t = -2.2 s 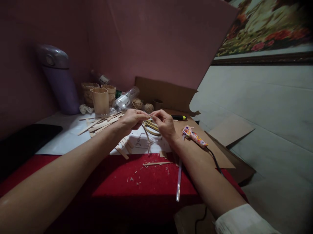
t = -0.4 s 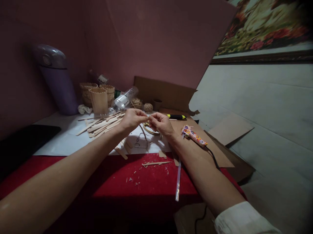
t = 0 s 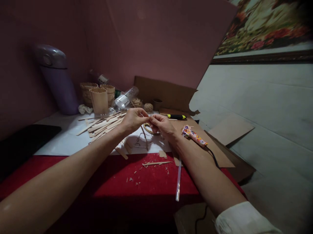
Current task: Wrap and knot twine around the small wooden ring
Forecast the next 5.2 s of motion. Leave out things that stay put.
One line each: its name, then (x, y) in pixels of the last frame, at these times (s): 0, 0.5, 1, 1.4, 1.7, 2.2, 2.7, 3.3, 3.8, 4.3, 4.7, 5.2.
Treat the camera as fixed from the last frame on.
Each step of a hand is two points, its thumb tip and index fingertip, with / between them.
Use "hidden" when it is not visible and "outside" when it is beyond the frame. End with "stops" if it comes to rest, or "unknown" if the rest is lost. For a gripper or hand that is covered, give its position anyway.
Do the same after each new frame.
length of jute twine: (145, 127) (150, 118) (152, 117) (153, 114) (153, 115) (152, 116) (153, 115) (149, 114) (147, 114) (147, 114) (144, 114) (146, 115)
left hand: (152, 119)/(149, 119) (149, 120)/(146, 125) (147, 122)/(142, 125) (141, 119)/(139, 119) (141, 118)/(139, 121) (140, 121)/(139, 123) (141, 118)/(140, 121) (135, 117)/(135, 116) (134, 116)/(133, 115) (134, 116)/(134, 116) (127, 113)/(130, 109) (140, 110)/(143, 112)
right hand: (150, 117)/(152, 124) (157, 112)/(158, 118) (165, 110)/(165, 116) (169, 109)/(169, 114) (169, 111)/(169, 114) (167, 114)/(171, 114) (168, 112)/(171, 113) (165, 111)/(165, 115) (163, 112)/(163, 117) (163, 112)/(162, 117) (161, 112)/(160, 118) (153, 115)/(154, 122)

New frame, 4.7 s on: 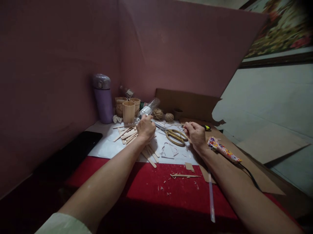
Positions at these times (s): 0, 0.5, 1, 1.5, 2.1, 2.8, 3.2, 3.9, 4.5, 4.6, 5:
length of jute twine: (168, 124) (172, 125) (174, 126) (174, 124) (175, 122) (173, 118) (171, 126) (173, 127) (178, 125) (177, 126) (175, 127)
plain cup made of craft sticks: (129, 112) (129, 112) (129, 112) (129, 112) (129, 112) (129, 112) (128, 110) (155, 104) (168, 113) stops
left hand: (152, 122)/(155, 118) (165, 120)/(167, 122) (167, 123)/(169, 128) (166, 126)/(167, 124) (165, 123)/(165, 120) (164, 119)/(164, 119) (133, 107)/(133, 100) (153, 100)/(155, 103) (172, 111)/(171, 113) (172, 111)/(171, 113) (170, 110)/(173, 111)
right hand: (185, 122)/(185, 128) (179, 125)/(179, 132) (182, 124)/(182, 131) (186, 121)/(185, 128) (187, 120)/(185, 128) (185, 121)/(185, 129) (184, 123)/(184, 131) (182, 124)/(182, 133) (181, 126)/(182, 135) stops

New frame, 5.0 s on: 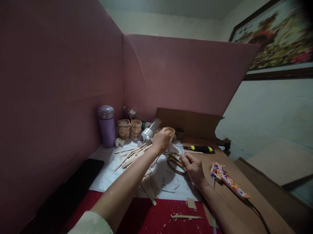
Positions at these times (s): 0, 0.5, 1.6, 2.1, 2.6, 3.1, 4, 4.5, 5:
length of jute twine: (177, 155) (177, 158) (170, 164) (173, 159) (171, 158) (172, 157) (174, 165) (173, 162) (172, 160)
wooden craft stick: (149, 196) (149, 196) (149, 196) (149, 210) hidden hidden hidden hidden hidden
left hand: (171, 136)/(174, 136) (176, 160)/(179, 161) (173, 167)/(172, 168) (146, 198)/(148, 198) (145, 174)/(145, 177) (157, 166)/(155, 169) (175, 169)/(174, 168) (176, 162)/(173, 166) (175, 161)/(171, 164)
right hand: (181, 156)/(182, 164) (179, 157)/(181, 167) (172, 163)/(177, 172) (188, 151)/(186, 157) (187, 151)/(185, 157) (186, 151)/(185, 157) (176, 161)/(178, 170) (176, 158)/(177, 168) (174, 159)/(175, 163)

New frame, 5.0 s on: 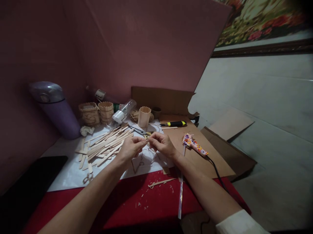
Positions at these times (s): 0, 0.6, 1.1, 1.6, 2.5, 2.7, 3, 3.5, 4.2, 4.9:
right hand: (148, 139)/(150, 143) (148, 139)/(150, 136) (152, 140)/(149, 140) (152, 138)/(153, 138) (148, 140)/(148, 143) (148, 142)/(148, 147) (147, 145)/(146, 148) (148, 137)/(148, 139) (149, 141)/(149, 142) (151, 139)/(152, 138)

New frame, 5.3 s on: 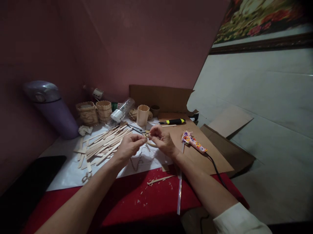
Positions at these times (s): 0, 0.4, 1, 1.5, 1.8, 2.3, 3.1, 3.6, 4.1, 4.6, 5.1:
left hand: (149, 139)/(145, 142) (149, 138)/(141, 144) (147, 138)/(142, 141) (145, 137)/(138, 141) (145, 137)/(138, 140) (145, 138)/(141, 141) (145, 137)/(140, 141) (146, 137)/(139, 141) (146, 136)/(139, 141) (146, 136)/(140, 141) (150, 142)/(141, 146)
right hand: (149, 137)/(151, 135) (147, 138)/(147, 137) (148, 140)/(148, 141) (146, 142)/(147, 141) (148, 142)/(146, 141) (148, 141)/(145, 144) (147, 141)/(147, 138) (148, 141)/(145, 141) (148, 142)/(144, 141) (148, 140)/(143, 141) (152, 137)/(148, 138)

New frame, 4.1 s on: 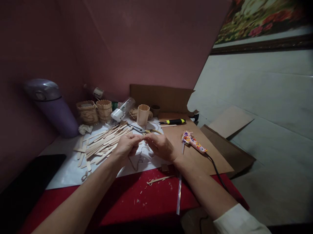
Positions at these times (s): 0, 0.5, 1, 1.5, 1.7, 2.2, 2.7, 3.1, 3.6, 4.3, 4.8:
left hand: (146, 135)/(139, 141) (146, 136)/(140, 140) (150, 141)/(141, 146) (145, 135)/(139, 139) (144, 134)/(140, 138) (144, 135)/(140, 139) (144, 136)/(141, 138) (145, 137)/(144, 138) (147, 138)/(147, 140) (147, 136)/(143, 139) (148, 138)/(143, 143)
right hand: (148, 141)/(144, 140) (148, 140)/(143, 140) (152, 136)/(148, 137) (148, 137)/(148, 137) (146, 139)/(147, 139) (148, 139)/(144, 142) (147, 141)/(141, 144) (150, 138)/(147, 142) (146, 135)/(148, 137) (153, 131)/(149, 129) (151, 137)/(147, 139)

